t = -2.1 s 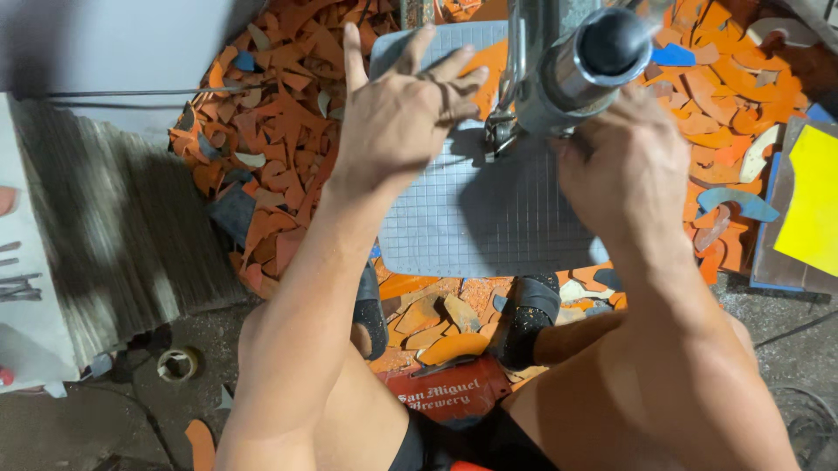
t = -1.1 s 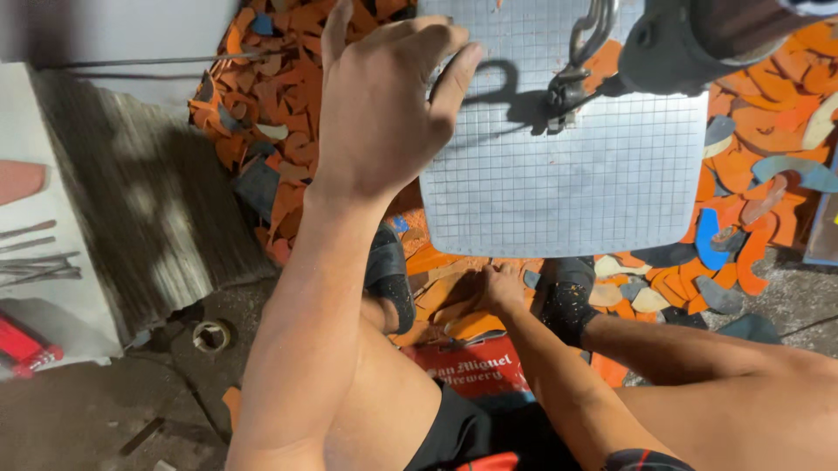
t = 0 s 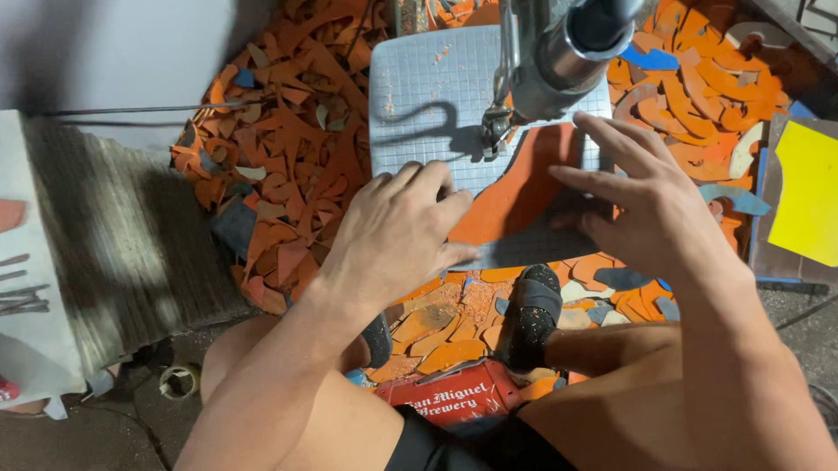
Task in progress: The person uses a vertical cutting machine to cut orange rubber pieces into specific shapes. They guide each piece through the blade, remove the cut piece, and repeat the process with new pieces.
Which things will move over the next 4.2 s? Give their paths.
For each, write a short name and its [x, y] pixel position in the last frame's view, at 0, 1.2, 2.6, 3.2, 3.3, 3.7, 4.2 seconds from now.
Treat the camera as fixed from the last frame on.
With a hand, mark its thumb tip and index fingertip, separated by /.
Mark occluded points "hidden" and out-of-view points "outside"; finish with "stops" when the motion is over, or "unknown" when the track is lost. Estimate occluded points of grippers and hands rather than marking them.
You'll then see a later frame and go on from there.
orange rubber piece with a stained brown side: [513, 194] [488, 202] [483, 175] [487, 169] [489, 169] stops
left hand: [473, 258]/[459, 207] [463, 243]/[456, 194] [448, 190]/[441, 171] [457, 199]/[443, 175] [458, 199]/[443, 177] [480, 204]/[466, 170] [495, 207]/[475, 167]
right hand: [585, 220]/[556, 178] [566, 231]/[543, 203] [532, 199]/[536, 173] [558, 169]/[560, 146] [562, 162]/[565, 143] [565, 142]/[572, 125] [564, 117]/[566, 98]

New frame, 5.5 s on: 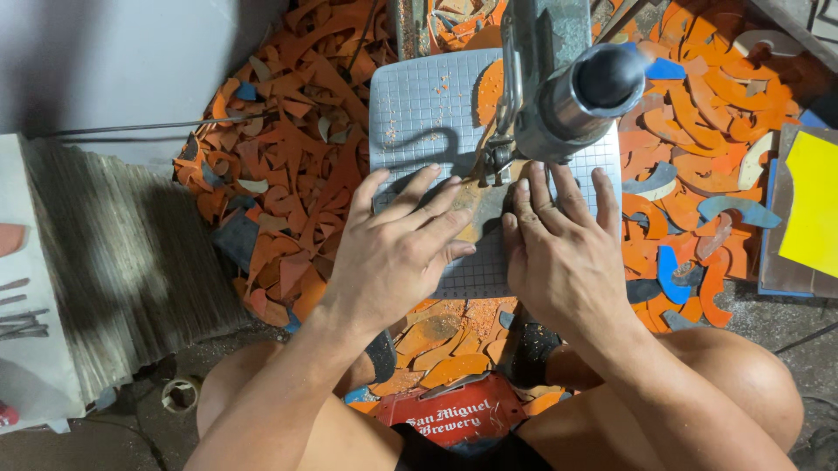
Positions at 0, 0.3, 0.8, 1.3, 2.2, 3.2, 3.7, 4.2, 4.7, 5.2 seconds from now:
orange rubber piece with a stained brown side: [484, 190] [485, 175] [479, 146] [483, 150] [478, 141] stops
left hand: [469, 250]/[467, 217] [482, 245]/[474, 217] [498, 240]/[493, 206] [465, 236]/[469, 186] [469, 230]/[469, 179] [494, 257]/[479, 177] [498, 261]/[500, 195] [495, 250]/[508, 196] [491, 260]/[501, 202] [450, 211]/[432, 154]
right hand: [514, 223]/[523, 181] [514, 204]/[520, 165] [524, 181]/[522, 159] [500, 231]/[518, 208] [510, 223]/[523, 206] [512, 275]/[524, 235] stops

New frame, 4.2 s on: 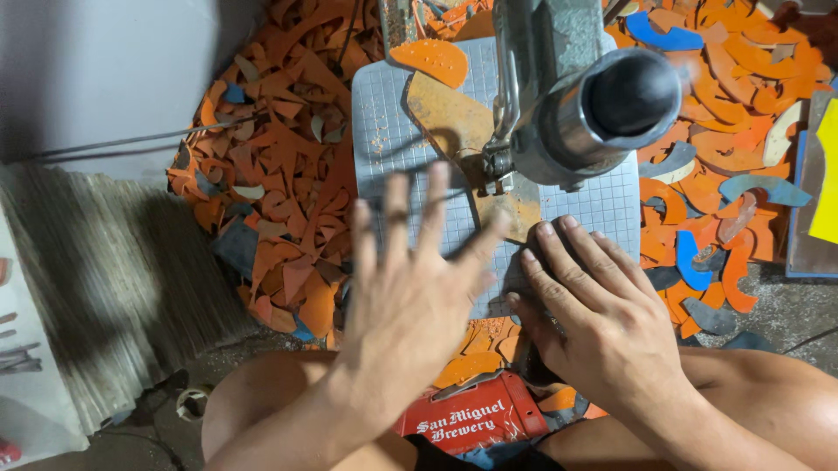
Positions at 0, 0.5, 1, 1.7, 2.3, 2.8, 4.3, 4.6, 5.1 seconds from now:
orange rubber piece with a stained brown side: [475, 148] [475, 148] [475, 148] [471, 144] [467, 139] [466, 135] [451, 122] [442, 119] [436, 114]
left hand: [498, 273]/[510, 211] [494, 283]/[502, 218] [446, 230]/[423, 167] [460, 224]/[460, 169] [470, 233]/[455, 161] [470, 233]/[455, 164] [472, 225]/[454, 158] [471, 226]/[455, 157] [469, 218]/[450, 156]
right hand: [520, 297]/[526, 252] [523, 297]/[526, 252] [520, 294]/[529, 257] [516, 239]/[530, 220] [516, 226]/[535, 209] [517, 225]/[538, 205] [532, 189]/[542, 181] [537, 174]/[543, 172] [547, 154]/[562, 139]

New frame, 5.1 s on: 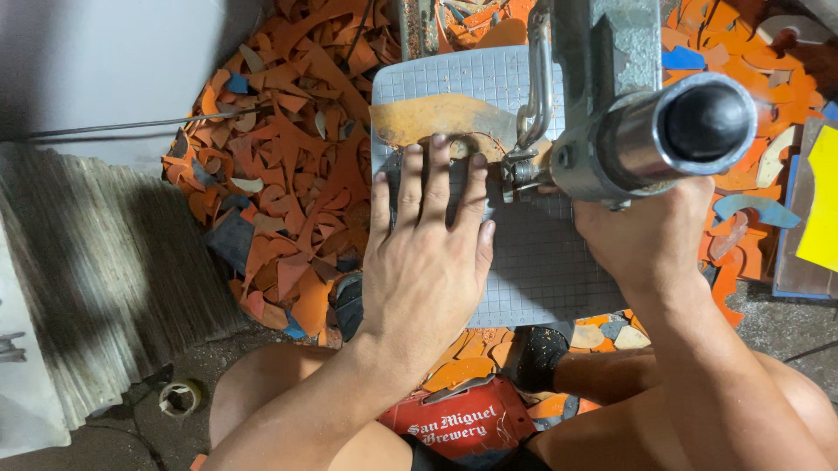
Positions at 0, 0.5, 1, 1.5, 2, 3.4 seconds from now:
orange rubber piece with a stained brown side: [461, 118] [453, 89] hidden hidden hidden hidden
small brown rubber offcut: [457, 152] [445, 158] [475, 193] [193, 93] hidden hidden
wavy bright orange rubber piece: hidden hidden hidden hidden [454, 380] [526, 221]
left hand: [488, 224]/[472, 161] [485, 221]/[474, 159] [464, 184]/[478, 175] [293, 147]/[232, 85] [343, 138]/[327, 134] [494, 269]/[485, 230]
right hand: [571, 164]/[588, 149] [562, 154]/[572, 134] [677, 135]/[703, 118] [574, 222]/[589, 213] [483, 390]/[462, 377] [595, 227]/[582, 186]

